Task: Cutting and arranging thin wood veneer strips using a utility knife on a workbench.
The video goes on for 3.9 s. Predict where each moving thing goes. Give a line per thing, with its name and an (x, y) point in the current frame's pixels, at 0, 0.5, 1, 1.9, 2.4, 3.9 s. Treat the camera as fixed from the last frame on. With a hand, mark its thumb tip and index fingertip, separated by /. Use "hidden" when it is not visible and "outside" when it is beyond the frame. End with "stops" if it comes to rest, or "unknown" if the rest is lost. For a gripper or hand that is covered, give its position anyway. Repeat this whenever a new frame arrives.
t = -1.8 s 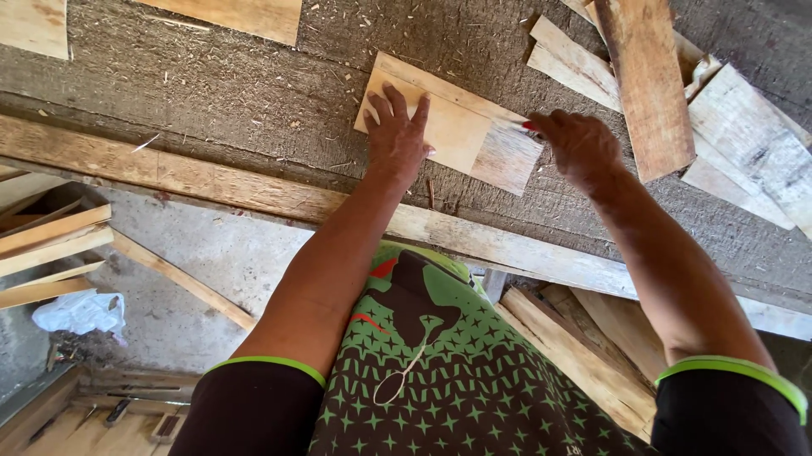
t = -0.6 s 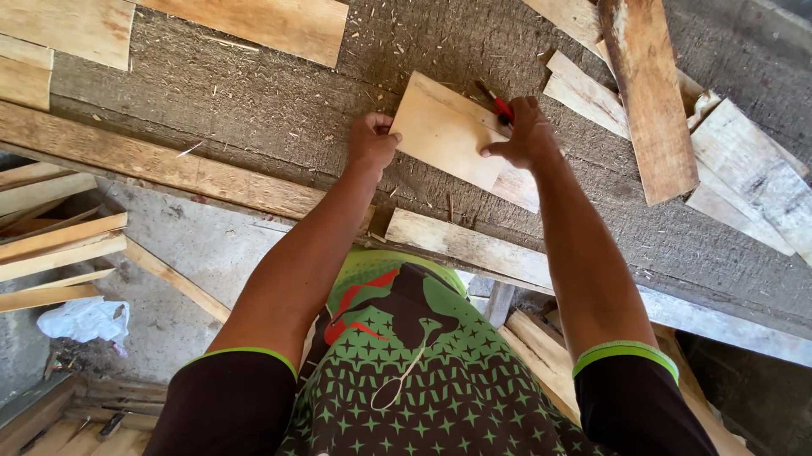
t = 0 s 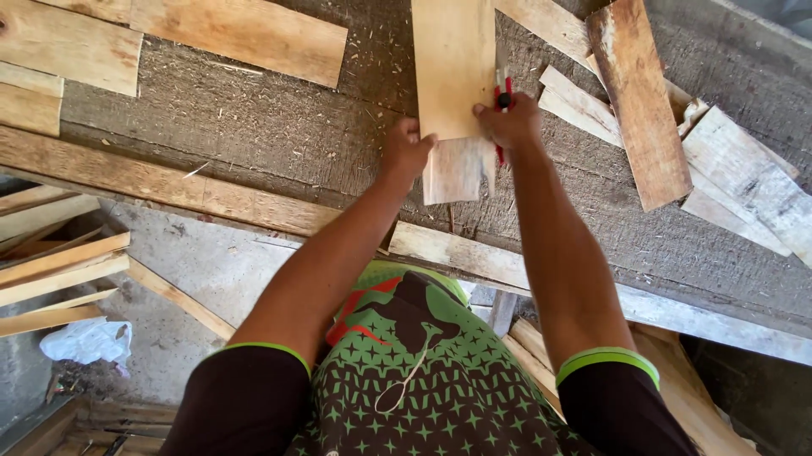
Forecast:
red utility knife: (505, 101) (466, 109) (474, 128) (477, 156) stops
small pale rectangular wood template: (454, 68) (434, 63) (437, 78) (440, 108) stops
gray-streaked veneer sheet: (457, 158) (426, 144) (426, 153) (496, 50) stops
left hand: (434, 133)/(423, 123) (398, 129)/(394, 108) (397, 136)/(396, 128) (412, 139)/(404, 132) (410, 140)/(406, 135) (413, 110)/(413, 112)
right hand: (475, 108)/(493, 108) (447, 119)/(462, 117) (453, 130)/(459, 132) (457, 163)/(464, 164) stops

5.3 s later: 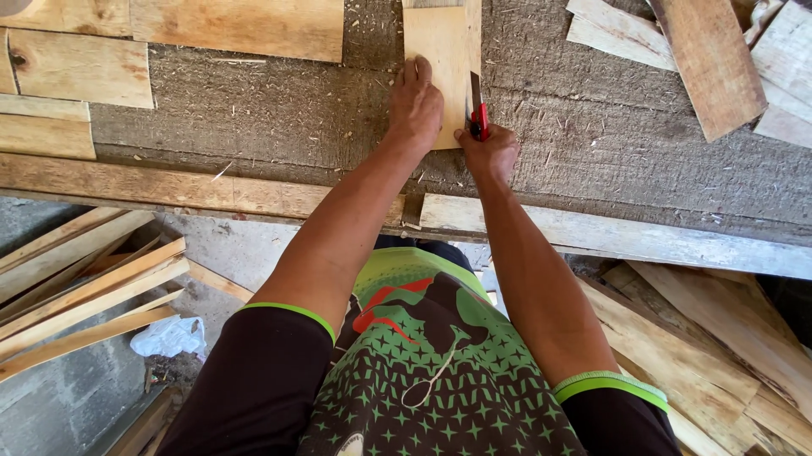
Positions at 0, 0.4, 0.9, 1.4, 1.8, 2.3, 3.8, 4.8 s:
red utility knife: (478, 123) (488, 124) (479, 57) (471, 60) (472, 65) (476, 75) (473, 115) (471, 147)
left hand: (417, 102)/(417, 75) (420, 99)/(439, 61) (446, 90)/(446, 52) (446, 88)/(448, 49) (445, 89)/(448, 51) (443, 89)/(449, 43) (415, 117)/(455, 55) (421, 106)/(455, 57)
right hand: (460, 135)/(472, 139) (469, 128)/(476, 138) (479, 75)/(486, 42) (476, 77)/(481, 44) (479, 79)/(479, 50) (485, 90)/(480, 63) (479, 127)/(477, 102) (477, 164)/(475, 141)

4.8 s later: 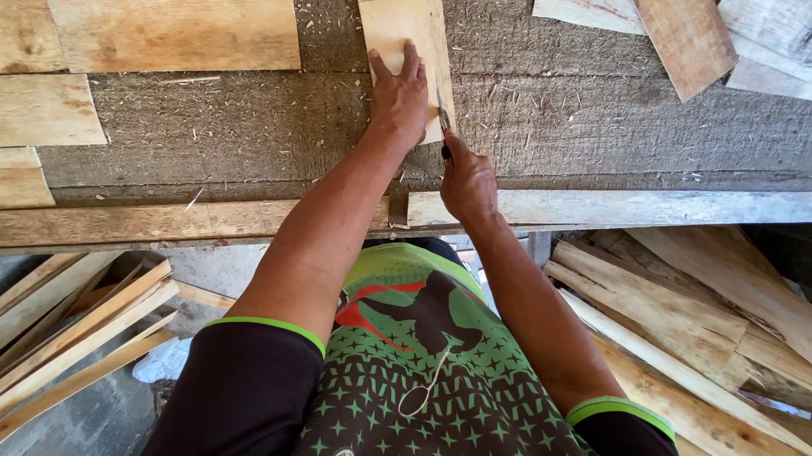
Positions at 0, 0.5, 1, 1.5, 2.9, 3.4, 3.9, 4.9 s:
red utility knife: (445, 142) (458, 154) (440, 42) (437, 39) (440, 83) (442, 119) (448, 173) (435, 49)
left hand: (389, 105)/(417, 50) (384, 103)/(415, 48) (399, 122)/(417, 62) (407, 103)/(415, 48) (403, 121)/(417, 60) (385, 115)/(419, 66) (385, 107)/(417, 57) (400, 129)/(419, 67)
right hand: (453, 159)/(449, 135) (466, 167)/(459, 148) (449, 57)/(445, 24) (446, 55)/(443, 26) (448, 104)/(442, 74) (450, 132)/(443, 110) (458, 188)/(450, 164) (441, 67)/(436, 33)

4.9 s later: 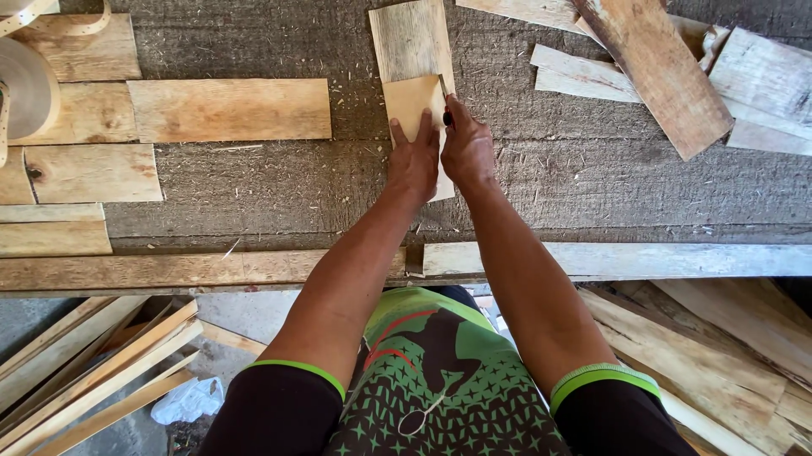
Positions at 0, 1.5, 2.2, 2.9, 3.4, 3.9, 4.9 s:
red utility knife: (448, 114) (480, 244) (475, 203) (582, 212) (601, 201) (654, 282) (654, 282)
small pale rectangular wood template: (419, 137) (420, 140) (419, 140) (535, 145) (552, 147) stops
gray-streaked veneer sheet: (414, 66) (414, 66) (411, 69) (429, 107) (429, 109) (473, 146) (431, 150)
narrow pale veneer strip: hidden hidden hidden hidden hidden (507, 150) (561, 135)
left hand: (416, 178)/(434, 125) (407, 168)/(433, 119) (420, 170)/(387, 149) (408, 153)/(390, 146) (413, 152)/(407, 146) (432, 188)/(431, 185) (412, 188)/(407, 181)
right hand: (453, 125)/(449, 97) (476, 240)/(468, 219) (450, 189)/(460, 185) (541, 190)/(551, 189) (568, 193)/(601, 176) (502, 144)/(498, 147) (545, 131)/(547, 132)

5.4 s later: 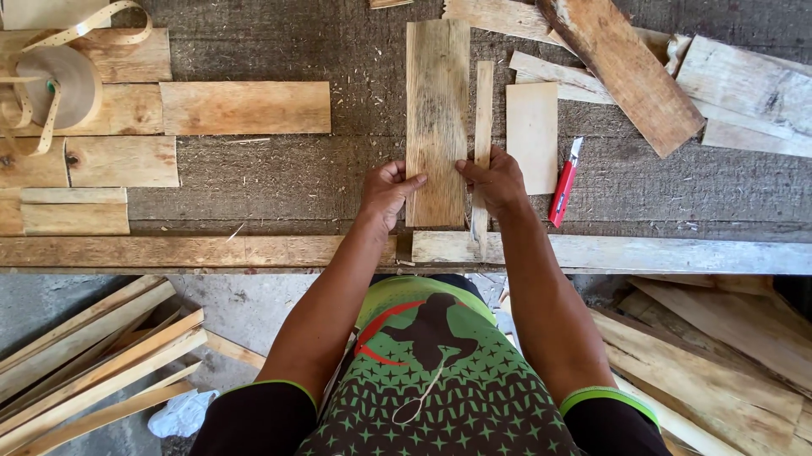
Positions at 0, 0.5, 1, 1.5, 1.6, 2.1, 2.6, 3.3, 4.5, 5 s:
gray-streaked veneer sheet: (436, 123) (440, 127) (435, 129) (415, 125) (409, 125) (378, 128) (417, 135) (418, 105) (430, 91) (272, 113)
narrow pale veneer strip: (482, 155) (488, 163) (494, 159) (727, 128) (739, 123) (721, 105) stops
left hand: (424, 177)/(418, 168) (426, 187)/(424, 184) (428, 187)/(423, 184) (418, 185)/(413, 181) (418, 185)/(412, 181) (418, 175)/(414, 176) (347, 159)/(344, 158) (331, 162)/(331, 126) (315, 148)/(303, 121) (297, 198)/(278, 184)
right hand: (458, 163)/(463, 156) (467, 167)/(469, 160) (477, 164)/(479, 162) (744, 132)/(718, 122) (731, 127)/(704, 132) (456, 187)/(454, 184) (512, 136)/(508, 128) (511, 104)/(509, 99) (522, 110)/(520, 106) (369, 108)/(365, 102)

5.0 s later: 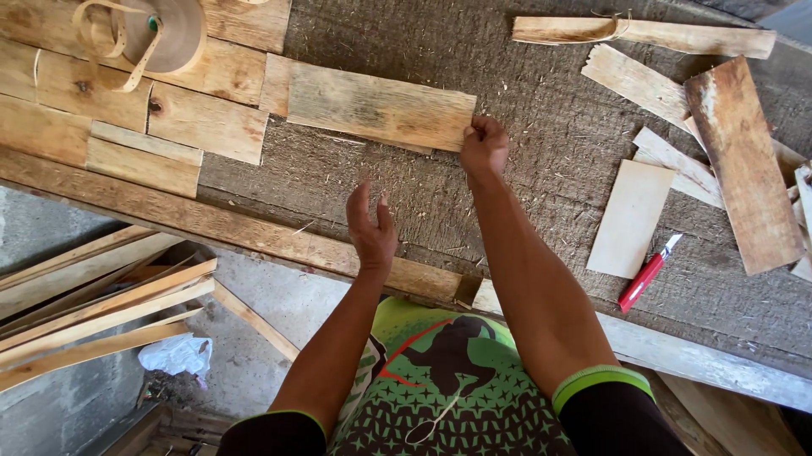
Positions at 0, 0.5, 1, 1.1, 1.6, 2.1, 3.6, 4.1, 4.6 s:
small pale rectangular wood template: (631, 219) (631, 219) (631, 219) (631, 219) (631, 219) (631, 219) (610, 205) (664, 218) (496, 194)
orange-brown veneer sheet: (743, 166) (743, 166) (743, 166) (749, 148) (757, 166) (688, 165) (464, 179) (494, 196) (539, 194)
left hand: (380, 198)/(366, 180) (409, 205)/(401, 188) (460, 238)/(460, 225) (458, 244)/(458, 230) (466, 244)/(466, 228) (527, 233)/(516, 212) (367, 175)/(359, 158) (401, 177)/(393, 160) (406, 165)/(410, 168)
right hand: (470, 129)/(468, 122) (579, 193)/(618, 178) (709, 234)/(773, 216) (714, 235)/(783, 212) (745, 236)/(780, 232) (578, 228)/(582, 226) (562, 239)/(625, 220) (603, 260)/(650, 220) (519, 236)/(523, 177)

